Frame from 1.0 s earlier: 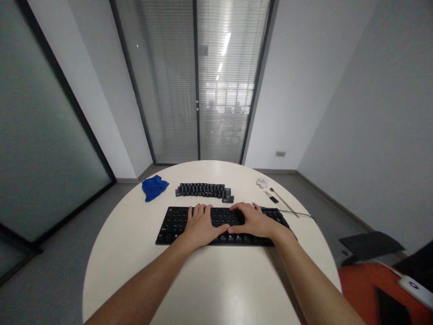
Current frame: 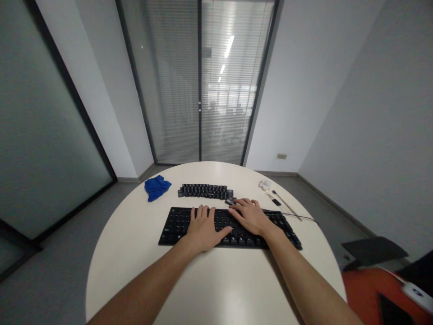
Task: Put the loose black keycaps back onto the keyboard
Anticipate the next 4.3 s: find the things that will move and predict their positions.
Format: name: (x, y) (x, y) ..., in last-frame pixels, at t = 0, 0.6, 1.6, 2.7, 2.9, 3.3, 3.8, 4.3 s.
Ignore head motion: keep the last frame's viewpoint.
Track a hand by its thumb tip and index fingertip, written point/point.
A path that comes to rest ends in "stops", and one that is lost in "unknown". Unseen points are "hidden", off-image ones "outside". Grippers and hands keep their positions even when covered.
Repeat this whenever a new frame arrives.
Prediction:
long black keycap: (231, 202) (240, 206) (242, 208) (239, 221) (238, 223) (237, 228) stops
right hand: (230, 210)/(229, 209) (240, 209)/(236, 205) (243, 208)/(239, 206) (241, 225)/(235, 217) (241, 227)/(232, 219) (248, 232)/(229, 225) (242, 229)/(239, 225) (245, 230)/(240, 233)

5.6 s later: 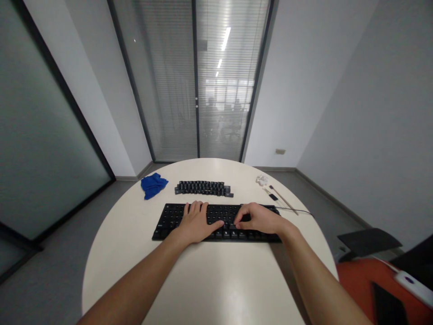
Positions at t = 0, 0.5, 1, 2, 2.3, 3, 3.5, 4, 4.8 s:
right hand: (238, 226)/(235, 227) (238, 230)/(233, 226) (238, 229)/(234, 225) (239, 227)/(235, 227) (241, 229)/(239, 228) (246, 228)/(239, 230) (245, 230)/(236, 228) (244, 227)/(238, 229) (230, 201)/(228, 201)

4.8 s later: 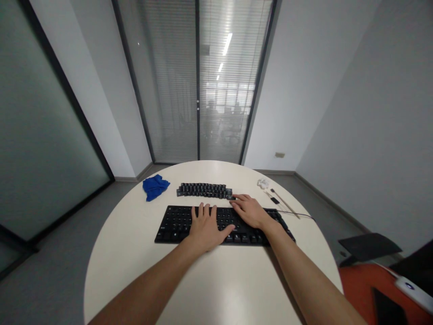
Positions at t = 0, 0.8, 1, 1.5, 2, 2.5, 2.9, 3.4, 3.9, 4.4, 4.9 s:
wide black keycap: (231, 198) (235, 202) (236, 200) (232, 218) (233, 218) (237, 222) (237, 223) stops
left hand: (233, 225)/(216, 207) (232, 224)/(215, 206) (232, 224)/(215, 207) (230, 220)/(232, 215) (230, 220)/(230, 218) (232, 221)/(235, 222) (233, 223)/(236, 224) (233, 225)/(238, 227) (237, 235)/(238, 228) (229, 232)/(232, 221) (222, 228)/(218, 207)
right hand: (233, 204)/(230, 204) (239, 205)/(238, 203) (238, 202)/(238, 200) (235, 219)/(232, 219) (236, 220)/(234, 220) (240, 219)/(239, 224) (241, 221)/(239, 224) (241, 225)/(238, 224) (241, 226)/(238, 225) (240, 218)/(239, 223) (233, 205)/(230, 203)

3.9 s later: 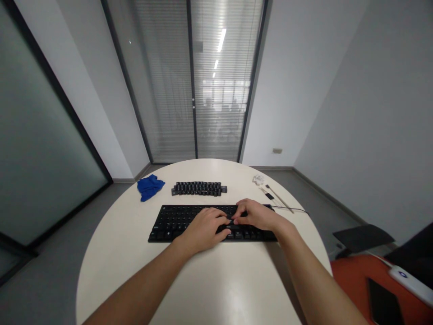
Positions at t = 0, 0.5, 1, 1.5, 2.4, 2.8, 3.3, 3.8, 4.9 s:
small black keycap: (220, 194) (220, 194) (220, 194) (220, 194) (222, 217) (221, 218) (222, 217) (223, 221) (222, 228)
left hand: (230, 232)/(231, 225) (223, 229)/(226, 218) (216, 225)/(212, 204) (216, 225)/(212, 205) (216, 220)/(220, 220) (216, 220)/(220, 219) (216, 221)/(222, 219) (219, 233)/(225, 223) (226, 247)/(224, 225)
right hand: (234, 222)/(232, 222) (233, 215)/(233, 219) (227, 202)/(225, 200) (221, 197)/(221, 194) (226, 219)/(223, 218) (224, 222)/(222, 221) (227, 216)/(222, 218) (226, 214)/(223, 210) (227, 215)/(221, 212)

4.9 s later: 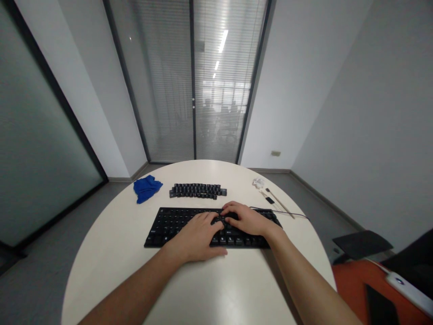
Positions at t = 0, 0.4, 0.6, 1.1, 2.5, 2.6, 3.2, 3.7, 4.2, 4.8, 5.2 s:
small black keycap: (215, 197) (215, 197) (215, 197) (216, 197) (217, 222) (217, 222) (219, 225) (219, 229) (218, 232) stops
left hand: (226, 254)/(224, 231) (213, 216)/(214, 213) (212, 204)/(215, 200) (214, 199)/(219, 198) (216, 225)/(219, 222) (216, 225)/(220, 222) (218, 228)/(221, 228) (222, 232)/(220, 232) (220, 233)/(217, 235) (210, 205)/(212, 203) (210, 197)/(214, 194)

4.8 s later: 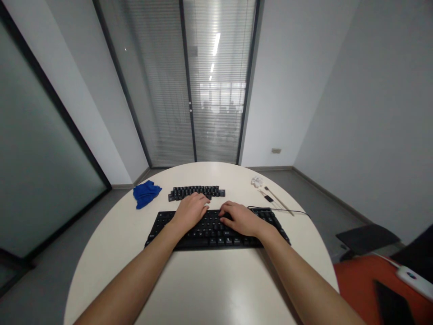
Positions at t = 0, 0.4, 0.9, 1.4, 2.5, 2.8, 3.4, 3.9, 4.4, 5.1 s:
small black keycap: (210, 199) (211, 198) (212, 200) (208, 220) (211, 229) (211, 229) (211, 231) (210, 232) stops
left hand: (208, 207)/(210, 205) (208, 198)/(212, 196) (211, 203)/(215, 200) (205, 222)/(210, 219) (207, 230)/(215, 230) (207, 230)/(215, 229) (209, 235)/(217, 229) (206, 232)/(214, 230) (206, 234)/(213, 232) (205, 219)/(208, 217)

